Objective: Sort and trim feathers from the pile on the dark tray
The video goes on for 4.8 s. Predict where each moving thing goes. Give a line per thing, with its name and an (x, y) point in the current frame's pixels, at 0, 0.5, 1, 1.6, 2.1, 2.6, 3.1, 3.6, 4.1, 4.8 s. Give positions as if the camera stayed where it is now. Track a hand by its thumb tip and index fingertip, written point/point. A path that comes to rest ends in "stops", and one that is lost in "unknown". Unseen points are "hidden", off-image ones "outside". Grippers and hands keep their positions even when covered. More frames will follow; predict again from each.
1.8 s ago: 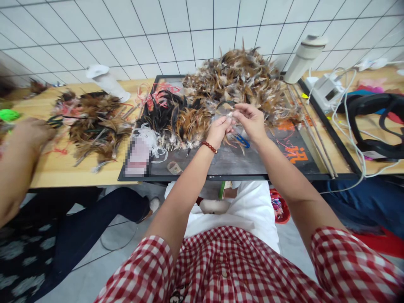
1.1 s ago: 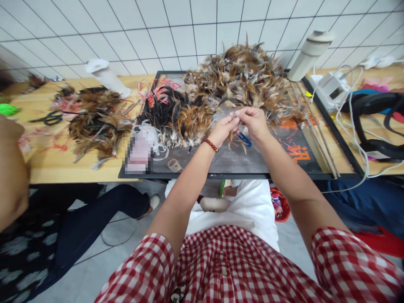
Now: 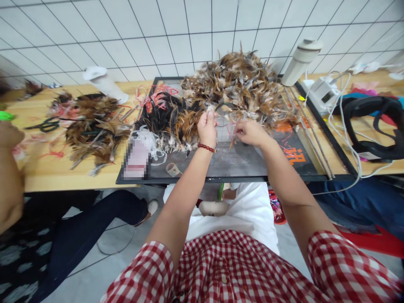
small feather bunch: (211, 110) (228, 119) (224, 118) (220, 116) (225, 117) (231, 122) (228, 120) (233, 129) (227, 121) (227, 119)
thin pink string: (232, 133) (238, 122) (238, 120) (236, 118) (229, 122) (233, 123) (234, 122) hidden hidden hidden
left hand: (212, 105)/(216, 116) (233, 113)/(229, 125) (227, 109)/(226, 121) (221, 108)/(222, 121) (230, 113)/(226, 125) (238, 118)/(231, 129) (235, 115)/(229, 128) (238, 133)/(236, 139) (232, 121)/(228, 128) (231, 120)/(228, 127)
right hand: (235, 134)/(235, 135) (237, 116)/(243, 118) (249, 106)/(248, 103) (243, 114)/(242, 119) (225, 126)/(225, 124) (229, 126)/(225, 119) (233, 119)/(236, 120) (236, 126)/(235, 130) (227, 130)/(232, 134) (226, 127)/(229, 130)

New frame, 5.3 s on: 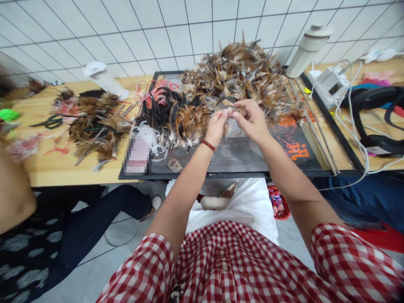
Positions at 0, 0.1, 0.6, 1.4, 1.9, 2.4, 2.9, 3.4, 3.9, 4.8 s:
small feather bunch: (229, 112) (228, 111) (228, 113) (232, 119) (233, 111) (228, 113) (228, 111) (227, 115) (230, 120) (231, 121)
left hand: (230, 104)/(232, 112) (229, 103)/(231, 112) (228, 106)/(226, 111) (243, 126)/(237, 130) (238, 116)/(233, 120) (231, 113)/(229, 115) (232, 107)/(228, 111) (228, 110)/(223, 116) (235, 120)/(232, 123) (229, 120)/(233, 123)
right hand: (231, 113)/(230, 108) (228, 116)/(227, 110) (230, 116)/(232, 120) (233, 118)/(232, 120) (237, 110)/(238, 111) (229, 121)/(231, 124) (230, 119)/(231, 123) (232, 115)/(232, 115) stops

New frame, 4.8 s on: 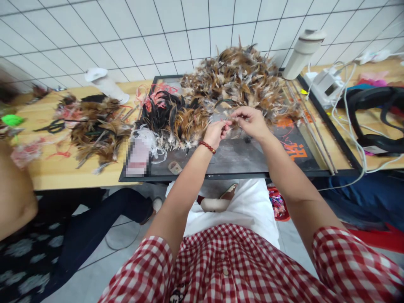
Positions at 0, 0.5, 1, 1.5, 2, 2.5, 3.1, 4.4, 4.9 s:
left hand: (227, 122)/(230, 125) (224, 123)/(226, 126) (229, 120)/(229, 123) (229, 122)/(226, 121) (225, 121)/(223, 120) (229, 124)/(225, 122) (227, 123)/(221, 117) (225, 112)/(225, 115) (230, 115)/(226, 116)
right hand: (230, 120)/(229, 118) (228, 124)/(223, 126) (232, 124)/(229, 126) (233, 123)/(232, 125) (232, 123)/(231, 125) (231, 124)/(232, 124) (225, 127)/(224, 126) (232, 112)/(224, 109) (226, 117)/(227, 115)

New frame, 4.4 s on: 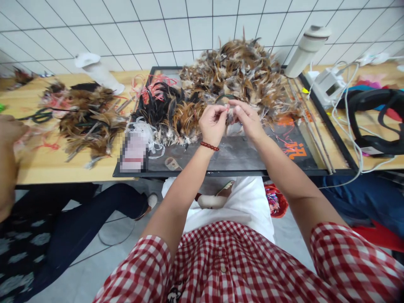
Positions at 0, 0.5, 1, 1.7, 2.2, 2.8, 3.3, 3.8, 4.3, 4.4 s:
small feather bunch: (230, 112) (230, 114) (233, 115) (229, 116) (205, 111) (227, 121) (228, 107) (233, 116) stops
left hand: (228, 107)/(226, 110) (232, 110)/(228, 112) (227, 117)/(229, 113) (233, 108)/(232, 122) (201, 121)/(200, 125) (227, 125)/(226, 126) (229, 109)/(229, 109) (229, 119)/(234, 120) stops
right hand: (235, 107)/(226, 104) (229, 112)/(229, 110) (236, 98)/(241, 110) (232, 109)/(236, 114) (237, 103)/(239, 108) (247, 99)/(248, 103) (239, 124)/(235, 126) (237, 115)/(233, 116) (236, 117)/(229, 116) (239, 117)/(229, 112)

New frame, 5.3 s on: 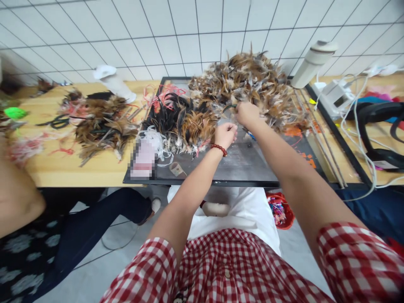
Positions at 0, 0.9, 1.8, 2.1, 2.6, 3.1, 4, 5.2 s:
small feather bunch: (232, 127) (236, 123) (236, 126) (231, 127) (233, 122) (229, 120) (235, 119) (238, 123)
left hand: (236, 126)/(237, 128) (236, 119)/(237, 120) (240, 121)/(239, 124) (234, 126)/(234, 122) (233, 116)/(233, 116) (231, 111)/(229, 114) (239, 114)/(236, 117) (242, 115)/(240, 119)
right hand: (236, 112)/(235, 111) (243, 124)/(237, 121) (242, 118)/(238, 119) (231, 131)/(227, 125) (239, 117)/(241, 126) (231, 139)/(236, 136) (231, 123)/(239, 127) (243, 119)/(233, 110)

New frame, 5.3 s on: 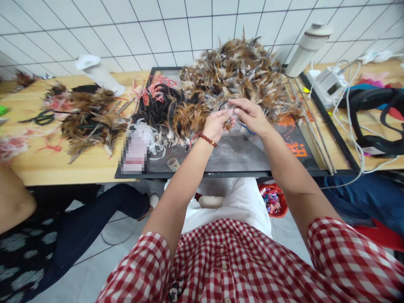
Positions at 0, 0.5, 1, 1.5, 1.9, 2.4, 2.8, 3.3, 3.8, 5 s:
left hand: (236, 108)/(233, 112) (239, 109)/(236, 113) (235, 109)/(231, 116) (233, 110)/(230, 115) (234, 114)/(233, 117) (239, 114)/(237, 118) (226, 109)/(225, 112) (226, 109)/(225, 111) (223, 105)/(221, 110) unknown
right hand: (232, 111)/(224, 105) (231, 111)/(236, 115) (234, 109)/(226, 104) (232, 115)/(222, 108) (231, 112)/(230, 114) (232, 112)/(233, 116) (242, 115)/(238, 116) (230, 111)/(233, 115) (230, 112)/(231, 115) (226, 111)/(226, 114)

